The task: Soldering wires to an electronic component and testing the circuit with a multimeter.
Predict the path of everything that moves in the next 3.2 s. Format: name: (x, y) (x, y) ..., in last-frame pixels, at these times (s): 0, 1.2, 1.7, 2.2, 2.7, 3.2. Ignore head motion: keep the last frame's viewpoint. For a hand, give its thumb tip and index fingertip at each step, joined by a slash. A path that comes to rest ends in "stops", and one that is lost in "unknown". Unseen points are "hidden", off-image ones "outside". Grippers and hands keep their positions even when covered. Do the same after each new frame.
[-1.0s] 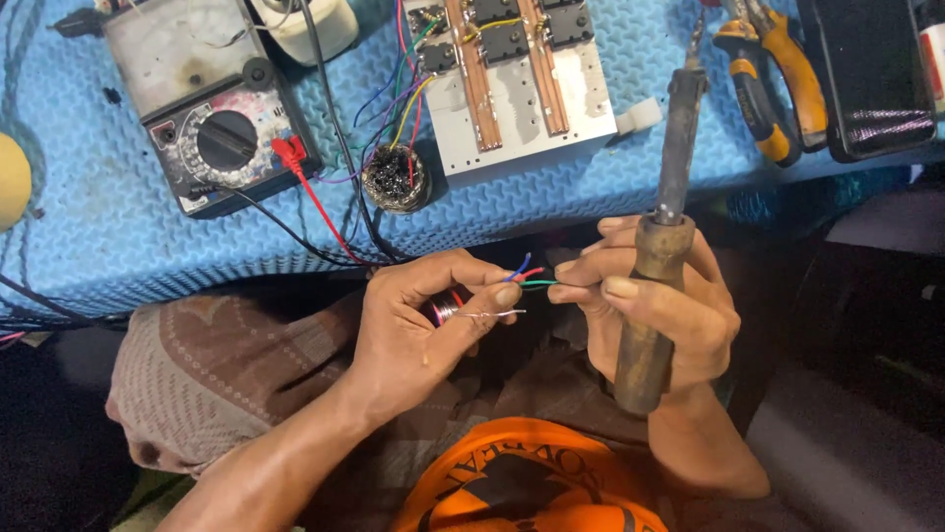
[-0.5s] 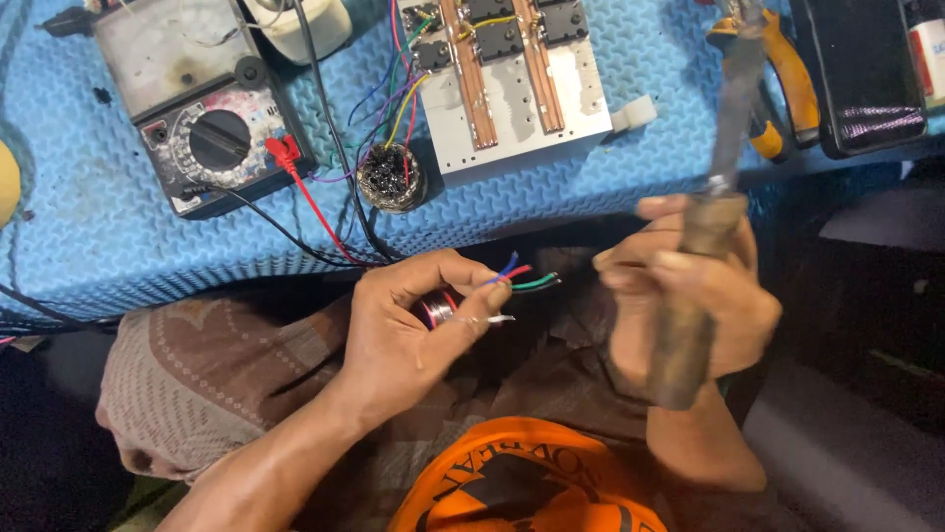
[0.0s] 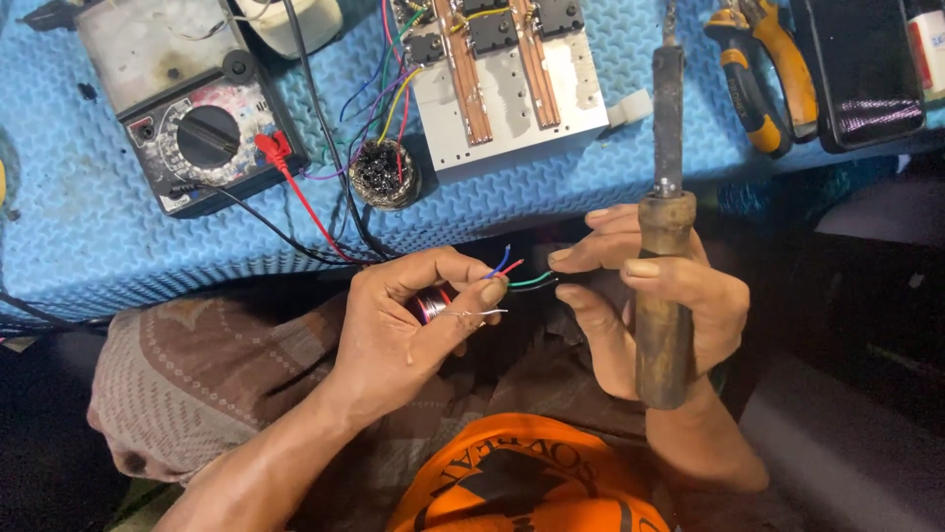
wooden-handled soldering iron: (666, 211) (665, 207) (680, 225) (669, 235) (646, 280) (628, 257)
multicolored wire harness with white connector: (502, 275) (537, 357) (516, 310) (509, 321) (517, 312) (456, 299)
small red spool of solder wire: (431, 304) (463, 364) (420, 326) (430, 342) (444, 347) hidden
left hand: (499, 286)/(494, 296) (533, 372)/(544, 360) (498, 309)/(513, 271) (505, 306)/(505, 289) (504, 304)/(506, 297) (491, 339)/(507, 315)
right hand: (573, 284)/(638, 277) (582, 292)/(666, 247) (572, 310)/(664, 286) (561, 300)/(647, 292) (541, 310)/(599, 339) (552, 330)/(611, 303)

